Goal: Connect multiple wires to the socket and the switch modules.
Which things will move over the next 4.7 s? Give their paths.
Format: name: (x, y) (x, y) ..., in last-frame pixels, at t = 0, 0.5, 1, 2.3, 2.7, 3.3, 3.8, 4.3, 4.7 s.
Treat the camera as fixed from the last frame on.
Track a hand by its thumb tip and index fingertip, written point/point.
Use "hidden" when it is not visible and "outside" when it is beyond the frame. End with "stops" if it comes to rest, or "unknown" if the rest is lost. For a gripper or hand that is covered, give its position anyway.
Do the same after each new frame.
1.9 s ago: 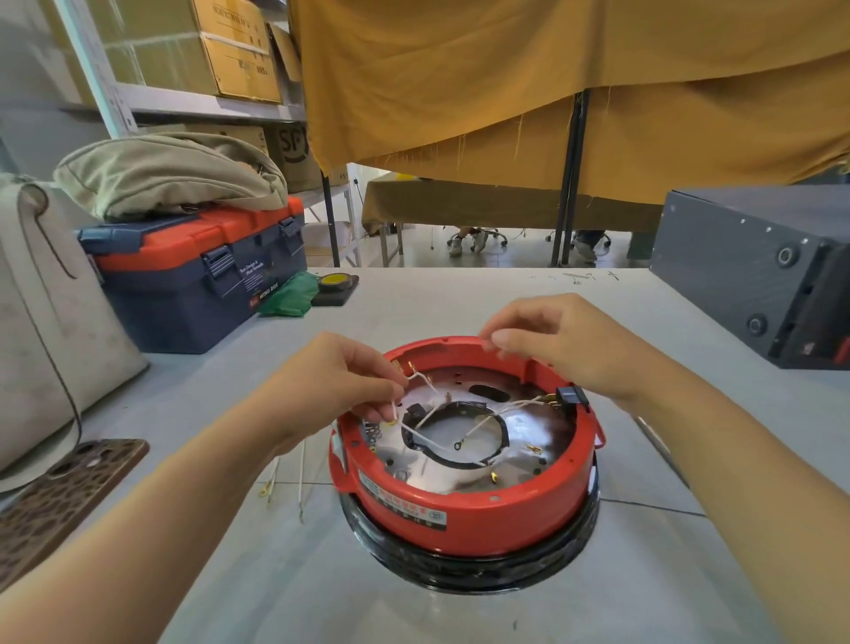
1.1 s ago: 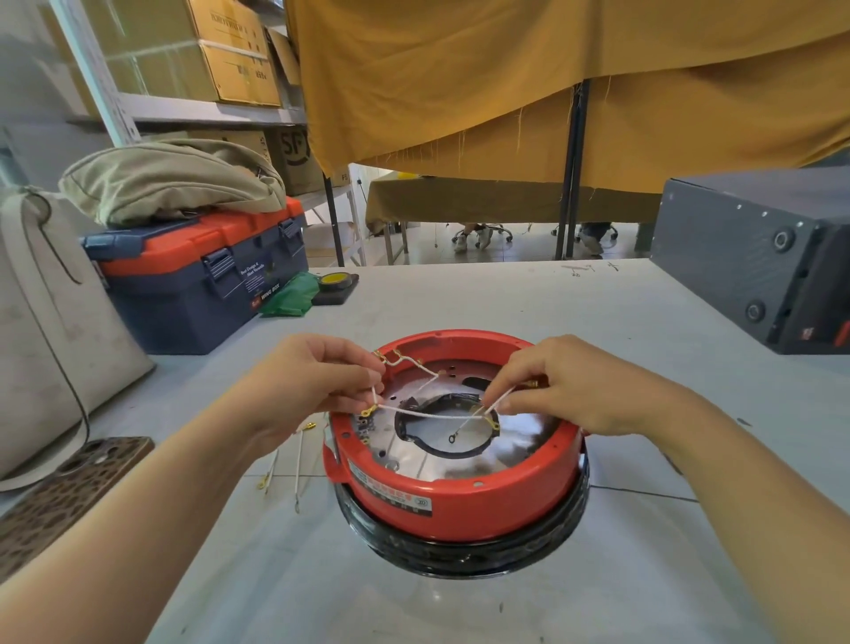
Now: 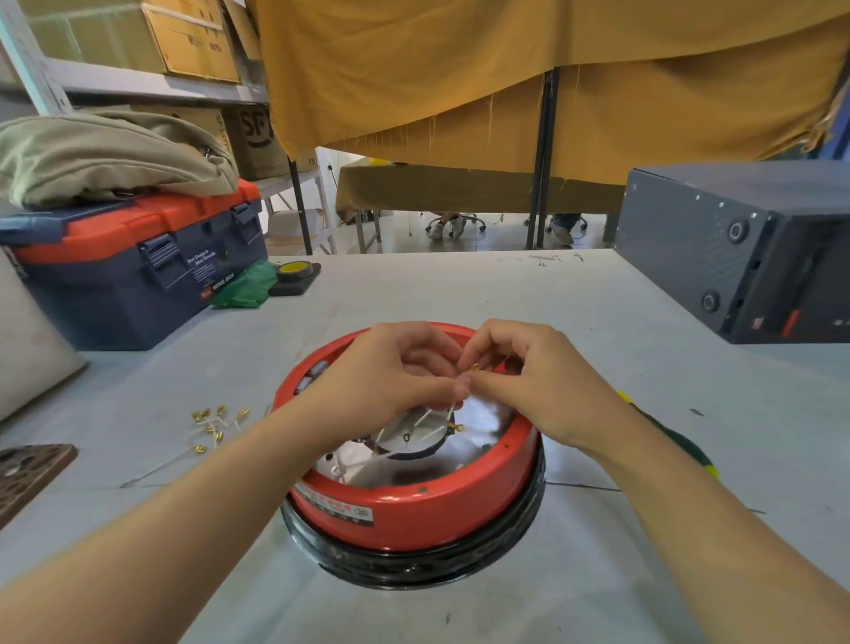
red round cooker housing with black base: (409, 449) (409, 449) (406, 448) (405, 447) (405, 448) (407, 447) (412, 448) (421, 451) (451, 479)
white wire harness with brass terminals: (405, 432) (414, 430) (415, 435) (422, 448) (423, 452) (422, 453) (395, 440) (388, 434) (402, 439)
left hand: (467, 393)/(468, 365) (480, 375)/(481, 384) (477, 389)/(484, 395) (487, 383)/(489, 393) (487, 387)/(493, 391) (488, 384)/(489, 393) (389, 377)/(389, 354) (329, 373)/(332, 346) (379, 364)/(411, 343)
right hand: (456, 379)/(457, 372) (510, 321)/(503, 312) (496, 348)/(474, 352) (502, 354)/(471, 356) (502, 353)/(472, 357) (500, 351)/(474, 355) (509, 349)/(485, 320) (509, 349)/(497, 339) (501, 348)/(493, 328)

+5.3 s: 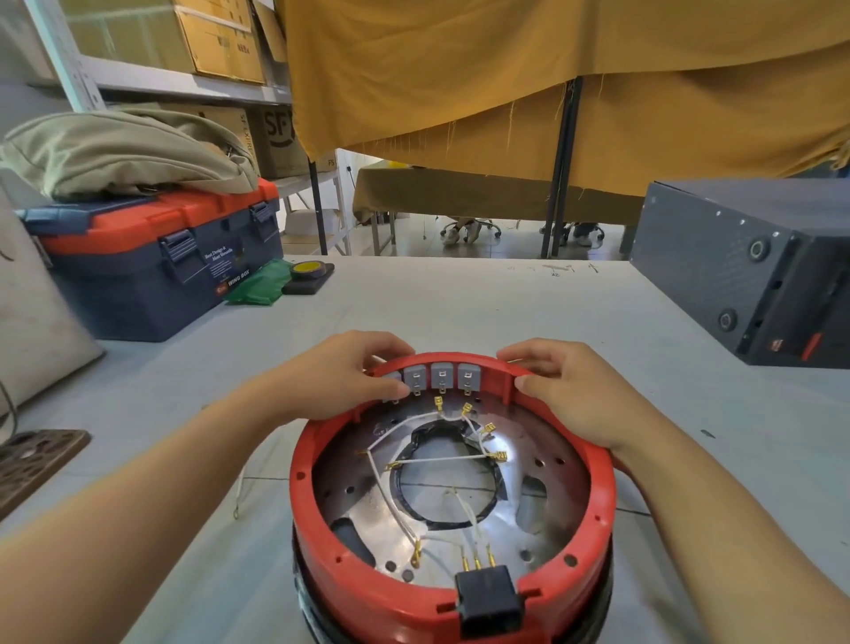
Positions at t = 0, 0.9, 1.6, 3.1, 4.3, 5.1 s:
red round cooker housing with black base: (452, 498) (451, 496) (437, 490) (430, 502) stops
white wire harness with brass terminals: (425, 454) (445, 443) (458, 440) (452, 451) (463, 448) (468, 445)
left hand: (410, 385)/(423, 358) (415, 386)/(457, 354) (472, 407)/(476, 398) (481, 412)/(465, 416) (463, 402)/(465, 410) (466, 397)/(468, 407)
right hand: (520, 381)/(493, 359) (499, 377)/(484, 353) (516, 367)/(496, 335) (495, 375)/(480, 344) (488, 370)/(471, 361) (488, 370)/(471, 360)

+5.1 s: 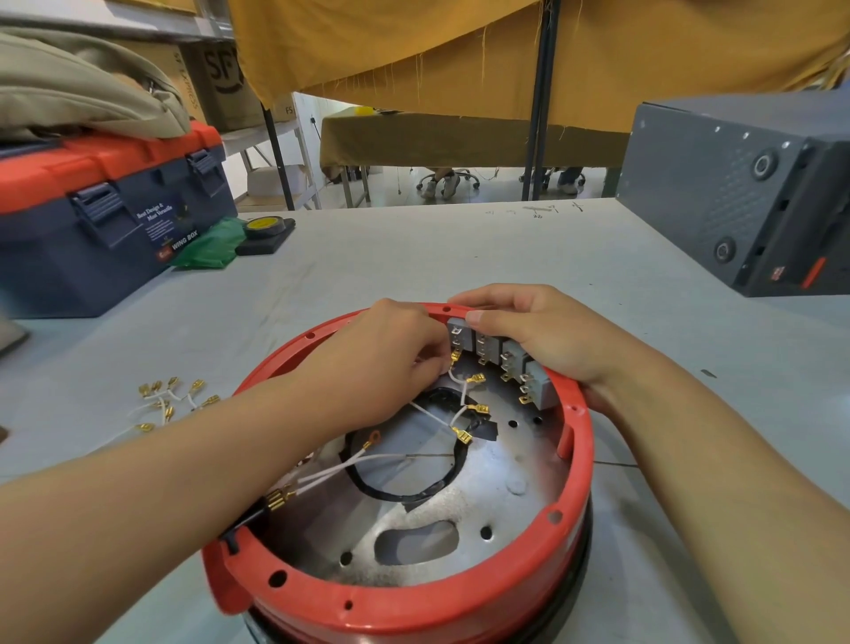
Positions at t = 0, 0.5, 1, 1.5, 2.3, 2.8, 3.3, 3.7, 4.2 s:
white wire harness with brass terminals: (446, 406) (452, 403) (453, 401) (457, 402) (457, 399) (462, 395) (463, 397) (465, 399) (476, 403)
left hand: (441, 353)/(445, 364) (442, 347)/(449, 360) (444, 345)/(446, 359) (453, 362)/(469, 366) (461, 365)/(458, 377) (460, 362)/(451, 373) (461, 363)/(447, 375) (465, 364)/(450, 373) (475, 368)/(456, 380)

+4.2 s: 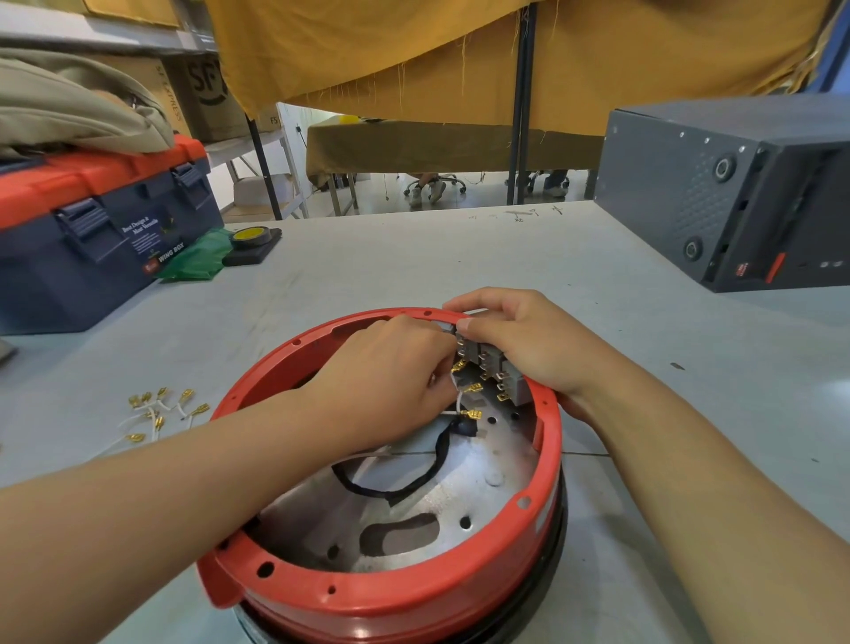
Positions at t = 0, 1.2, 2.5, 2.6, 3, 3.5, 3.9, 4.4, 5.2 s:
left hand: (455, 368)/(437, 380) (447, 365)/(454, 373) (450, 363)/(454, 375) (450, 362)/(454, 376) (450, 360)/(456, 370) (417, 341)/(423, 351) (431, 358)/(434, 365) (427, 351)/(431, 361) (459, 363)/(466, 366)

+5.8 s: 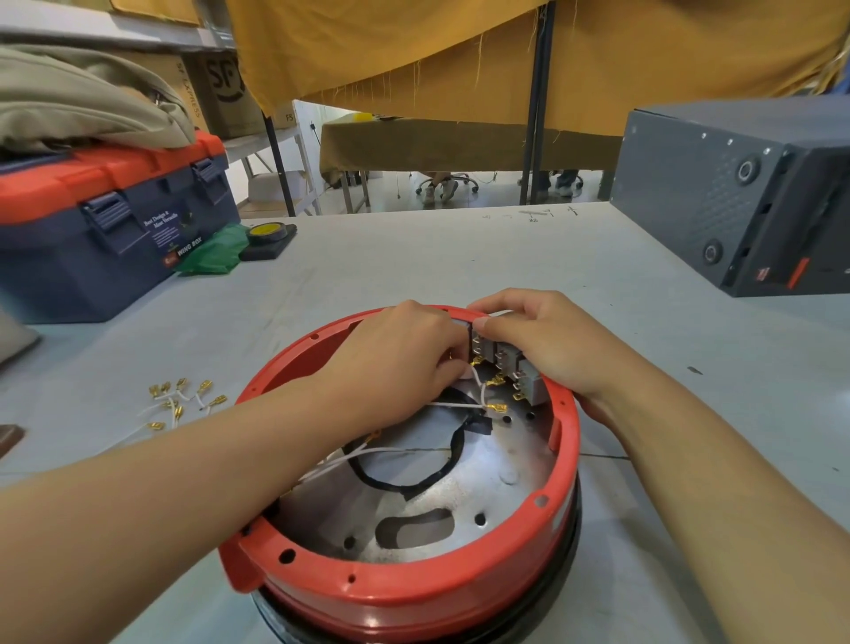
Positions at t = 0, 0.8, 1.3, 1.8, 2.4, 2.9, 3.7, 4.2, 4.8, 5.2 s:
left hand: (470, 359)/(463, 366) (499, 389)/(488, 386) (487, 380)/(485, 384) (491, 379)/(484, 382) (487, 376)/(480, 383) (481, 374)/(482, 385) (481, 374)/(486, 379) (486, 370)/(486, 378) (476, 368)/(489, 374) (466, 361)/(451, 361)

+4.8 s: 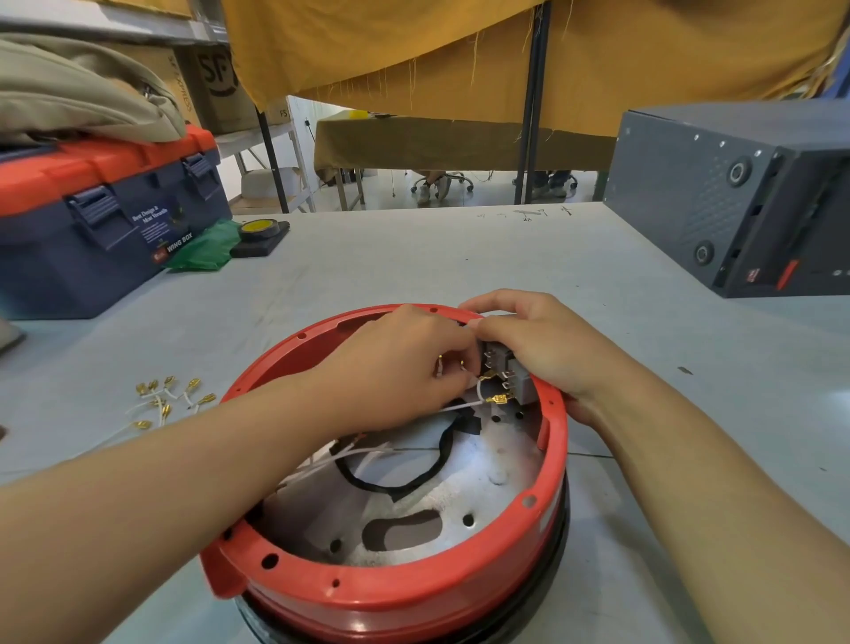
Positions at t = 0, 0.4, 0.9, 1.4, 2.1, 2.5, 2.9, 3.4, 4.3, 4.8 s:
white wire harness with brass terminals: (474, 393) (463, 394) (463, 393) (457, 390) (458, 388) (462, 391) (479, 400) (493, 400) stops
left hand: (469, 367)/(481, 373) (458, 360)/(444, 360) (462, 355)/(439, 358) (435, 356)/(416, 356) (438, 347)/(421, 351) (446, 347)/(440, 356) (495, 394)/(490, 392) (494, 391)/(495, 403) (492, 392)/(494, 406) (497, 389)/(489, 397)

